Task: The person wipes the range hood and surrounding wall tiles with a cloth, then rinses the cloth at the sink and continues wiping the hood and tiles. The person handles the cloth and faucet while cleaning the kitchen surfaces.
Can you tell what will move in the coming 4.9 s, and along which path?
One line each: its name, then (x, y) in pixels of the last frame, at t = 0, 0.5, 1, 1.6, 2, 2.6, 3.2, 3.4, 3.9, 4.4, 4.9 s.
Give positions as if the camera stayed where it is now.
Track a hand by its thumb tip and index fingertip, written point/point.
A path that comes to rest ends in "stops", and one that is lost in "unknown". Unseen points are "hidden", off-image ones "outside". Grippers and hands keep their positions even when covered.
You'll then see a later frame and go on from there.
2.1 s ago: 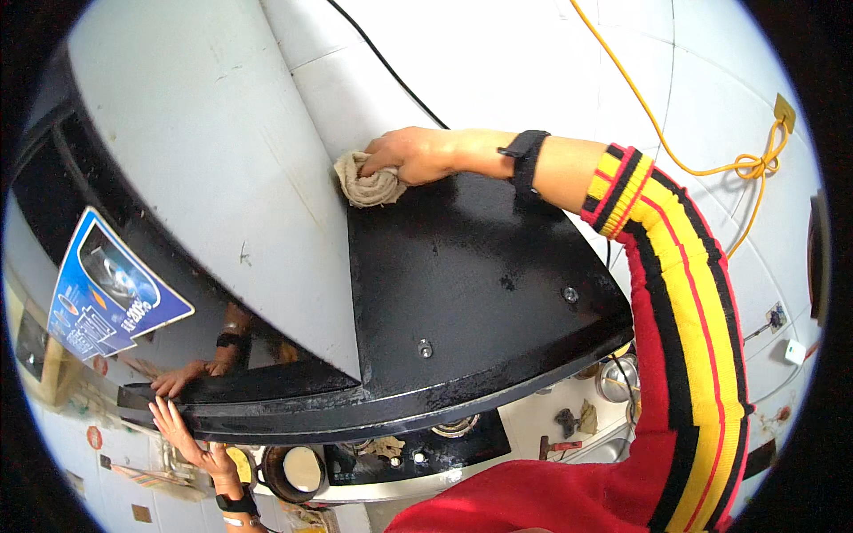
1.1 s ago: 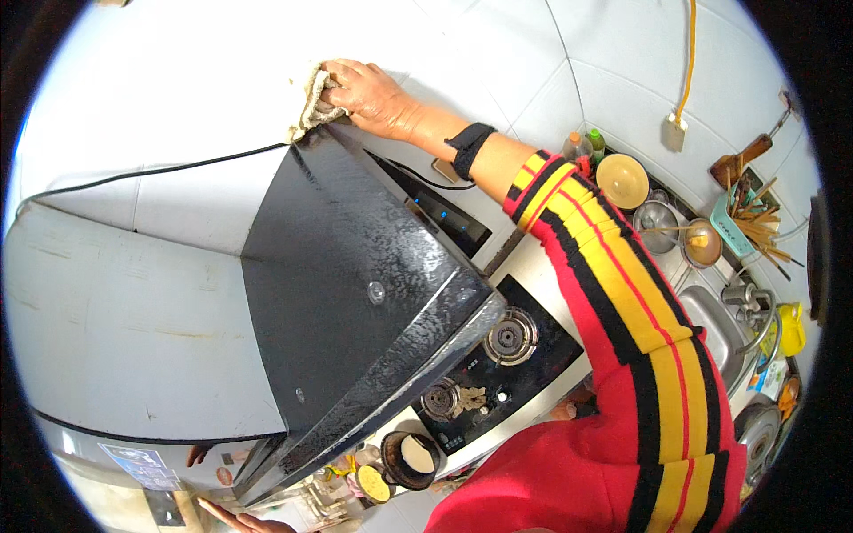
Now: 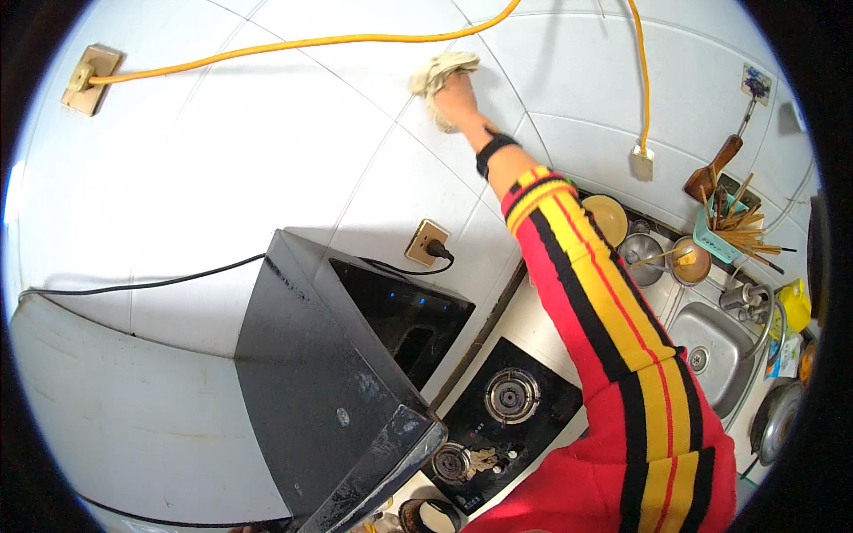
cream cleaning cloth: (441, 80) (397, 168) (468, 173) outside (473, 131) (510, 213) (409, 307) (363, 366) (309, 509) outside outside
left hand: outside outside outside outside outside outside outside outside (259, 531)/outside outside outside
right hand: (424, 85)/(433, 70) (402, 174)/(404, 155) (452, 177)/(457, 160) outside (457, 129)/(460, 127) (519, 185)/(489, 187) (387, 242)/(330, 209) (318, 344)/(289, 283) (321, 514)/(292, 502) outside outside

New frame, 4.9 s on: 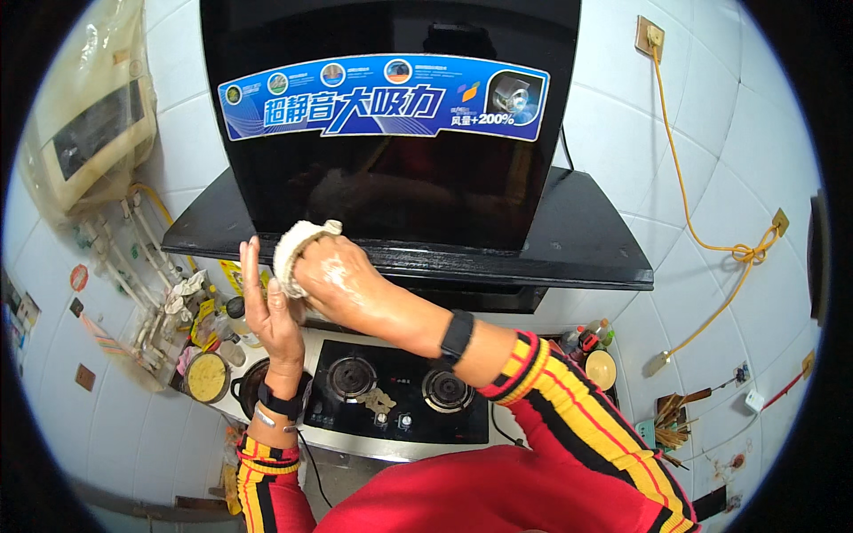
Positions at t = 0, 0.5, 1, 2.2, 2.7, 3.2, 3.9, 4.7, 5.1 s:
cream cleaning cloth: (301, 253) (446, 282) (325, 278) (364, 271) (626, 290) (675, 312) (484, 423) (473, 425) (472, 425)
left hand: (276, 281)/(255, 244) (255, 355)/(235, 337) (290, 407)/(274, 396) (311, 456)/(298, 445) (338, 451)/(325, 440) (340, 457)/(326, 452) (340, 431)/(325, 424) (333, 434)/(320, 423) (334, 426)/(319, 418)
right hand: (304, 282)/(302, 267) (456, 282)/(452, 261) (336, 284)/(336, 264) (379, 297)/(372, 271) (629, 300)/(634, 269) (683, 302)/(687, 298) (492, 426)/(491, 413) (478, 434)/(478, 423) (481, 435)/(485, 419)

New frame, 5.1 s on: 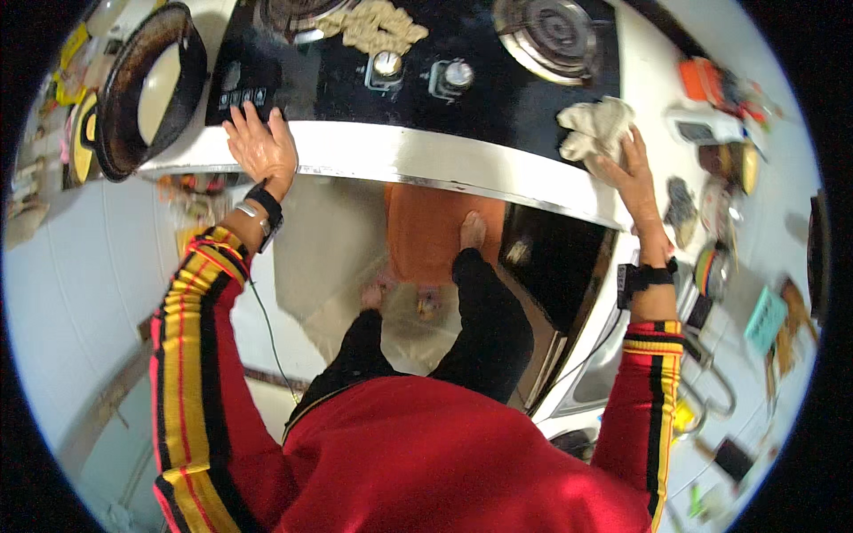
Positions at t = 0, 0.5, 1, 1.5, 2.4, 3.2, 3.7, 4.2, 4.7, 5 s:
right hand: (605, 161)/(616, 130) (564, 351)/(596, 343) (550, 345)/(590, 343) (549, 341)/(591, 341) (548, 343)/(591, 342) (548, 356)/(588, 350) (583, 315)/(612, 310) (592, 264)/(630, 266) stops

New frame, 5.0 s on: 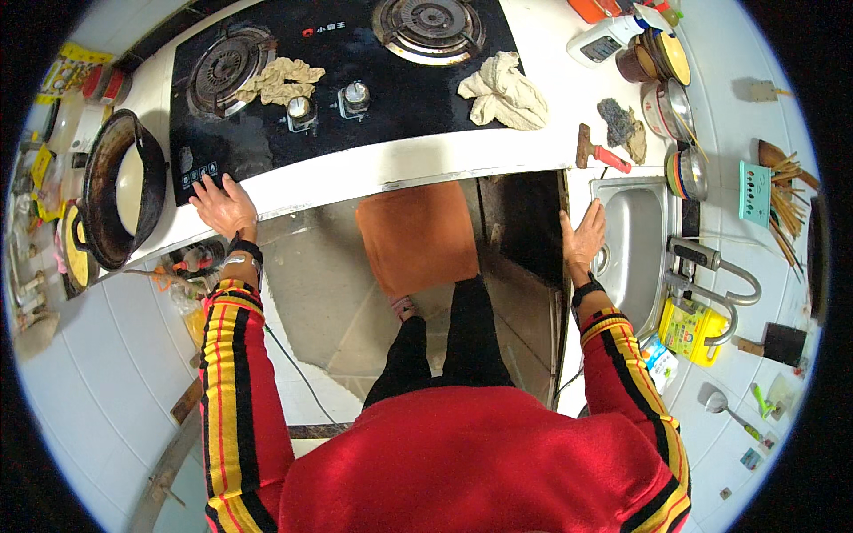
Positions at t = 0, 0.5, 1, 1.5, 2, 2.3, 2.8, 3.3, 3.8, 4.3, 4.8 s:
left hand: (226, 175)/(203, 175) (227, 175)/(204, 174) (223, 179)/(202, 178) (219, 181)/(200, 180) (221, 181)/(201, 179) (221, 181)/(201, 180) (221, 180)/(201, 178) (225, 181)/(205, 179) (235, 186)/(215, 182) (242, 187)/(222, 183) (246, 189)/(222, 183)
right hand: (562, 213)/(598, 200) (563, 213)/(599, 200) (561, 216)/(597, 202) (559, 218)/(596, 203) (560, 217)/(596, 201) (561, 218)/(597, 203) (562, 217)/(598, 202) (562, 218)/(597, 202) (492, 148)/(511, 105) (513, 102)/(521, 89) (498, 125)/(518, 96)

